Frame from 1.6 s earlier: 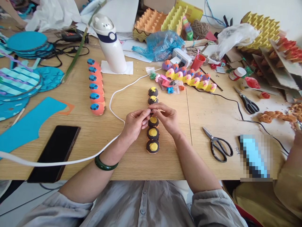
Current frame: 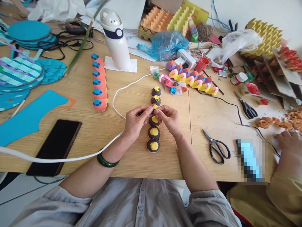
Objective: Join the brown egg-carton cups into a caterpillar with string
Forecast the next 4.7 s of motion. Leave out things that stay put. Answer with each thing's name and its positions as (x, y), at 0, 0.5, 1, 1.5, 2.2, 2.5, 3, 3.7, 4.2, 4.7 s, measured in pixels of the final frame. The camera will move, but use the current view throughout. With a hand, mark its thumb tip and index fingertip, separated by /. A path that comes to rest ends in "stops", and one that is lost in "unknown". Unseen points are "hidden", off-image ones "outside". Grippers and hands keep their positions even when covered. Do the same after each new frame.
short thin brown string: (154, 109) (155, 110) (154, 109) (160, 107) (157, 111) (159, 109) (154, 109) (157, 109) (157, 110) (155, 109)
left hand: (154, 107)/(153, 109) (156, 109)/(154, 111) (156, 108)/(152, 114) (153, 106)/(153, 113) (157, 114)/(157, 111) (155, 111)/(155, 112) (154, 107)/(152, 116) (155, 110)/(155, 111) (156, 111)/(156, 111) (154, 108)/(155, 109)
right hand: (154, 110)/(155, 114) (156, 109)/(155, 114) (153, 112)/(152, 107) (163, 103)/(161, 110) (157, 106)/(158, 115) (161, 104)/(157, 113) (155, 110)/(156, 111) (159, 105)/(157, 113) (156, 107)/(156, 115) (157, 107)/(156, 113)

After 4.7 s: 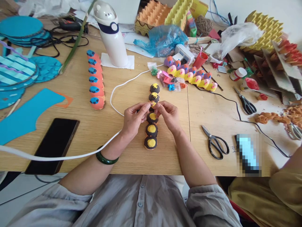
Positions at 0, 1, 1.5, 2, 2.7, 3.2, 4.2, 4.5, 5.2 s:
left hand: (152, 104)/(153, 105) (152, 104)/(152, 105) (150, 102)/(151, 109) (150, 103)/(153, 104) (149, 104)/(150, 107) (152, 102)/(150, 112) (154, 107)/(154, 103) (153, 108)/(155, 107) (151, 104)/(150, 113)
right hand: (154, 103)/(154, 109) (154, 103)/(154, 109) (153, 105)/(154, 110) (156, 102)/(155, 109) (157, 100)/(154, 108) (152, 107)/(152, 111) (158, 100)/(158, 108) (155, 101)/(154, 113) (149, 109)/(150, 107)

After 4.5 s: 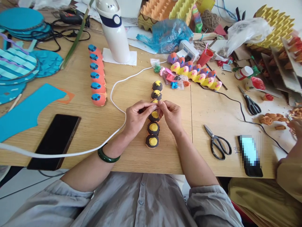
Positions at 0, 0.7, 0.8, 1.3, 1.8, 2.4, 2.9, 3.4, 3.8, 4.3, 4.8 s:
left hand: (156, 106)/(158, 105) (154, 102)/(152, 111) (153, 102)/(153, 111) (152, 102)/(154, 103) (157, 104)/(156, 106) (154, 101)/(155, 100) (156, 105)/(157, 105) (153, 102)/(156, 104) (154, 102)/(155, 104) (154, 102)/(153, 106) (152, 101)/(154, 103)
right hand: (158, 99)/(157, 111) (152, 107)/(152, 105) (153, 106)/(153, 107) (158, 101)/(157, 104) (154, 107)/(155, 108) (157, 101)/(156, 107) (157, 100)/(157, 111) (158, 100)/(158, 108) (159, 99)/(157, 108) (157, 101)/(158, 106) (153, 103)/(155, 107)

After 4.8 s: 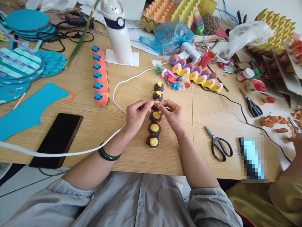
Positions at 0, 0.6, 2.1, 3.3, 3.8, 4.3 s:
left hand: (154, 101)/(156, 104) (155, 102)/(157, 103) (155, 102)/(153, 112) (156, 105)/(159, 101) (158, 107)/(159, 105) (156, 105)/(157, 105)
right hand: (155, 104)/(157, 107) (156, 102)/(157, 108) (155, 105)/(155, 107) (160, 99)/(159, 109) stops

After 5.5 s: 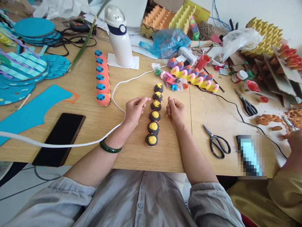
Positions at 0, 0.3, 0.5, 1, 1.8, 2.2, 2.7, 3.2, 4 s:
left hand: (149, 97)/(150, 99) (147, 97)/(149, 99) (149, 98)/(150, 100) (150, 99)/(151, 100) (161, 109)/(162, 108) (158, 106)/(160, 106) (158, 104)/(159, 102) (158, 104)/(158, 103) (158, 104)/(157, 105)
right hand: (167, 96)/(169, 106) (167, 96)/(168, 106) (167, 96)/(167, 107) (167, 97)/(167, 107) (162, 100)/(163, 112) (163, 99)/(161, 109) (163, 99)/(160, 108) (164, 97)/(160, 106) (157, 104)/(157, 104)

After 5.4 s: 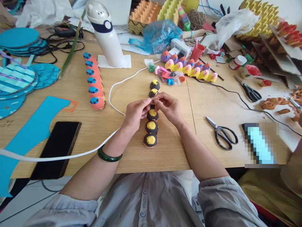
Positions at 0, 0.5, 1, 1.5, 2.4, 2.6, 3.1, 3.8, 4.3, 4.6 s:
left hand: (152, 99)/(148, 108) (156, 100)/(154, 105) (156, 102)/(156, 101) (155, 101)/(155, 104) (155, 99)/(152, 105) (155, 100)/(151, 107) stops

